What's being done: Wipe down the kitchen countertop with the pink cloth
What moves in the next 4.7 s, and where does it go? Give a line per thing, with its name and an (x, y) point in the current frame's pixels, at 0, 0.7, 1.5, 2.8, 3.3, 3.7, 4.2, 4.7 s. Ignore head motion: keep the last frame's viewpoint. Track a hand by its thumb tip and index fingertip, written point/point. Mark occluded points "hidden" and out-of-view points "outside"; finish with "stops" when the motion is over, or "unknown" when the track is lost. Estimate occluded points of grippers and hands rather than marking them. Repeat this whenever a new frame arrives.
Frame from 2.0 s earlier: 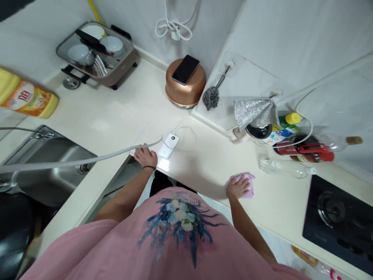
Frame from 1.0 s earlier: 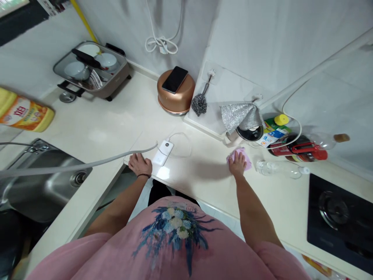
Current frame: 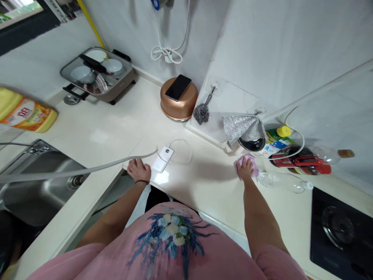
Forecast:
pink cloth: (247, 166) (234, 203) (248, 182) (231, 211) (228, 185) (191, 177) (247, 212) (244, 214)
right hand: (238, 162)/(244, 158) (224, 202)/(231, 194) (240, 179)/(246, 173) (219, 204)/(225, 198) (204, 176)/(210, 171) (180, 186)/(181, 173) (236, 208)/(242, 202) (278, 175)/(289, 180)

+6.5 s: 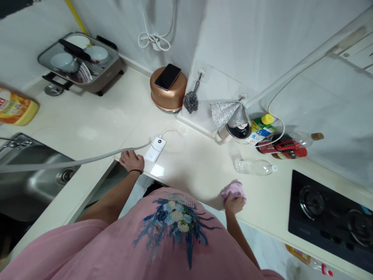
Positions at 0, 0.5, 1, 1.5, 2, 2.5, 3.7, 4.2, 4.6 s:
pink cloth: (234, 192) (203, 158) (214, 166) (198, 141) (184, 140) (226, 177) (221, 197) (168, 167) (216, 172)
right hand: (232, 190)/(242, 190) (197, 163)/(201, 155) (209, 169)/(214, 162) (193, 143)/(197, 137) (179, 145)/(180, 137) (220, 176)/(227, 173) (216, 192)/(225, 190) (161, 177)/(162, 165) (208, 172)/(215, 167)

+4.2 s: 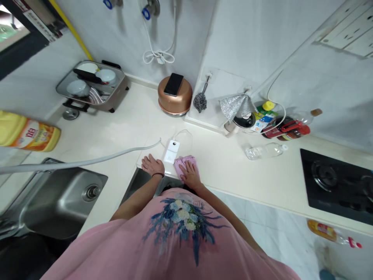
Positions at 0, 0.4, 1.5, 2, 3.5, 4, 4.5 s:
pink cloth: (186, 166) (231, 163) (220, 154) (220, 154) (202, 157) (199, 151) (199, 135)
left hand: (157, 161)/(150, 155) (157, 161)/(150, 155) (183, 87)/(172, 77) (181, 86)/(172, 79) (153, 162)/(149, 154) (159, 171)/(147, 155) (158, 172)/(147, 154)
right hand: (181, 176)/(180, 166) (223, 164)/(228, 159) (213, 156)/(218, 150) (213, 156)/(217, 151) (196, 163)/(198, 154) (194, 156)/(194, 148) (193, 140)/(194, 133)

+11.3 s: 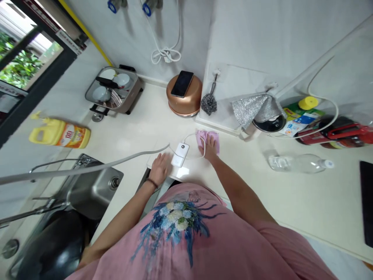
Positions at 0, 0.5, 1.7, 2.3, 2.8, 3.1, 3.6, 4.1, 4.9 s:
pink cloth: (208, 142) (255, 172) (209, 162) (211, 141) (177, 152) (163, 139) (195, 158) (171, 128) (214, 157)
white power bank with cable: (180, 154) (180, 155) (138, 141) stops
left hand: (165, 169)/(167, 157) (181, 155)/(171, 143) (141, 148)/(132, 138) (143, 153)/(135, 147) (183, 158)/(183, 147) (171, 144)/(166, 134) (199, 166)/(201, 155) (178, 131)/(175, 125) (217, 165)/(221, 153)
right hand: (200, 147)/(202, 138) (243, 171)/(250, 165) (201, 168)/(203, 158) (201, 142)/(208, 137) (195, 163)/(201, 152) (226, 187)/(237, 180) stops

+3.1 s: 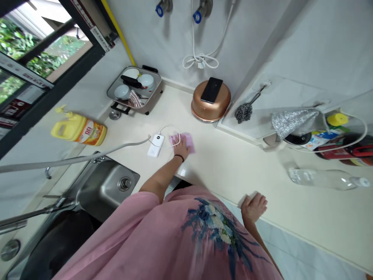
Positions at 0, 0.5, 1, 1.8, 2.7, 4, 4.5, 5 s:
pink cloth: (182, 143) (214, 165) (190, 133) (233, 164) (195, 163) (214, 173) (169, 164) (169, 165)
clear plastic bottle: (328, 180) (328, 180) (328, 180) (328, 180) (328, 180) (328, 180) (328, 181) (292, 171)
left hand: (189, 148)/(184, 138) (218, 173)/(220, 161) (197, 135)/(194, 130) (236, 173)/(240, 161) (202, 168)/(200, 157) (219, 181)/(220, 168) (177, 164)/(167, 159) (177, 164)/(167, 159)
right hand: (248, 197)/(258, 190) (247, 195)/(257, 188) (247, 196)/(256, 188) (247, 195)/(256, 190) (246, 195)/(256, 190) (247, 195)/(254, 190) (301, 181)/(332, 191) (285, 173)/(302, 166)

